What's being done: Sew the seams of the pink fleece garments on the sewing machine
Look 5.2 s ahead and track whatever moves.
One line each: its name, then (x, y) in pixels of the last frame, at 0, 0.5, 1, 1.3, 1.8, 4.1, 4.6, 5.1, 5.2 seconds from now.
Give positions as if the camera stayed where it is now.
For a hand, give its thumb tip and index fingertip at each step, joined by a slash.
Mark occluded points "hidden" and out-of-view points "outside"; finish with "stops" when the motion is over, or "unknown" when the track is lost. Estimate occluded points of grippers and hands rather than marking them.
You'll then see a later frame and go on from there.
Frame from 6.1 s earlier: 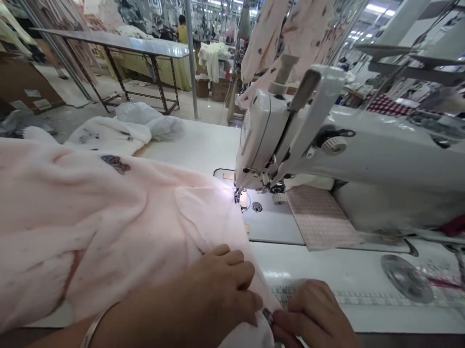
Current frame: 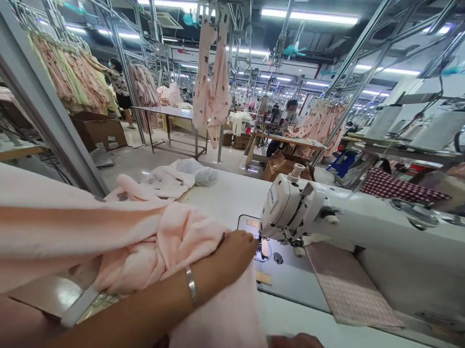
pink fleece garment with bear print: (171, 242) (182, 243) (189, 234) (193, 246) (188, 236) (147, 246) (149, 249) (167, 236) (168, 235)
left hand: (252, 257)/(249, 260) (269, 289)/(265, 255) (270, 273)/(259, 271) outside/(277, 332) (259, 317)/(258, 303) outside/(236, 343) (232, 340)/outside (246, 249)/(246, 253) (241, 245)/(242, 248)

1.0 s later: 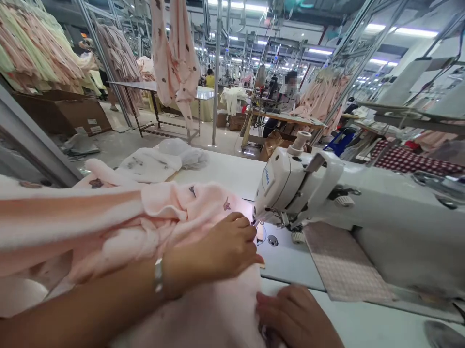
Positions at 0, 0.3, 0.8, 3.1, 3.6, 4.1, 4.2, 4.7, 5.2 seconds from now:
pink fleece garment with bear print: (171, 222) (177, 235) (172, 224) (101, 245) (97, 251) (147, 225) (147, 224) (154, 236) (157, 230)
left hand: (264, 260)/(252, 257) outside/(272, 319) (252, 304)/(251, 289) outside outside (238, 234)/(239, 238) (233, 231)/(235, 234) (243, 265)/(243, 257) (252, 316)/(255, 264)
right hand: (269, 322)/(259, 310) (281, 333)/(268, 334) (268, 307)/(257, 302) unknown

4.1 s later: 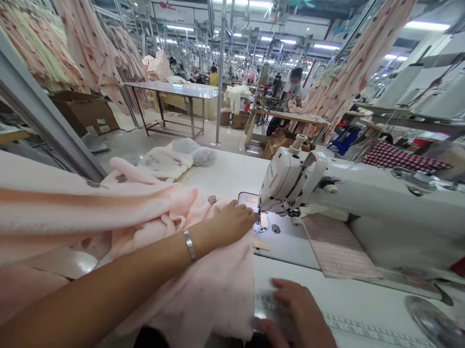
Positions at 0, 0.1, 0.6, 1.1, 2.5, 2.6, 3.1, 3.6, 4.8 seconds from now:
pink fleece garment with bear print: (171, 213) (172, 212) (178, 221) (180, 217) (193, 209) (192, 208) (205, 196) (209, 195) (191, 201)
left hand: (246, 222)/(247, 226) (242, 219)/(243, 222) (251, 247)/(251, 240) (259, 283)/(261, 245) (253, 236)/(259, 236) (252, 232)/(257, 236) unknown

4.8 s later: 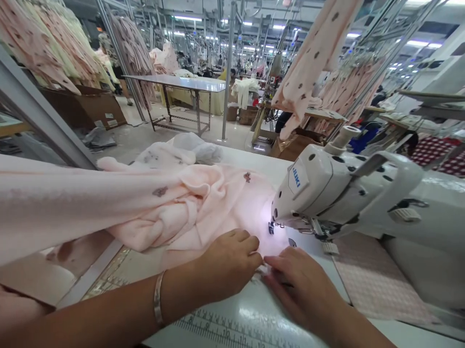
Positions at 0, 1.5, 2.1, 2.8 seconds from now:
pink fleece garment with bear print: (189, 208) (198, 202) (198, 200) (201, 199)
left hand: (253, 266)/(252, 270) (268, 244)/(269, 233) (269, 246)/(266, 243) (272, 247)/(267, 249)
right hand: (271, 275)/(265, 270) (277, 263)/(270, 261) (277, 263)/(270, 263) (289, 242)/(282, 247)

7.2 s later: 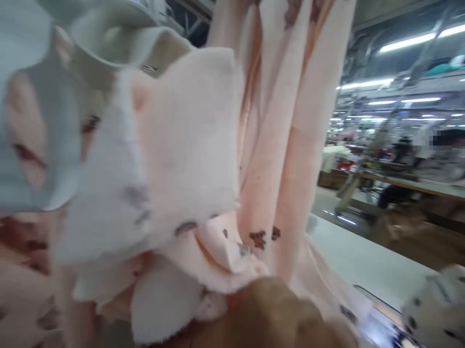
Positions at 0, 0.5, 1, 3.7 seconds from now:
pink fleece garment with bear print: hidden (287, 140) (292, 158) (292, 158)
large pink fleece panel with bear print: hidden hidden outside (315, 295)

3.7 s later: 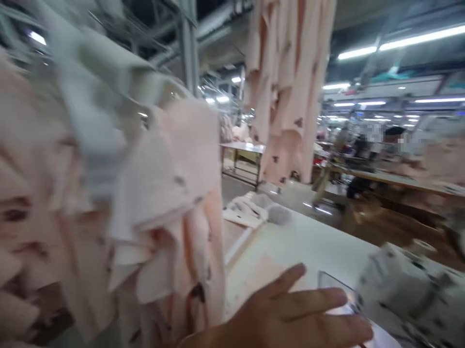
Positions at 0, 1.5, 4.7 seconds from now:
large pink fleece panel with bear print: (265, 280) (304, 342) (264, 298)
left hand: outside outside outside/(355, 329)

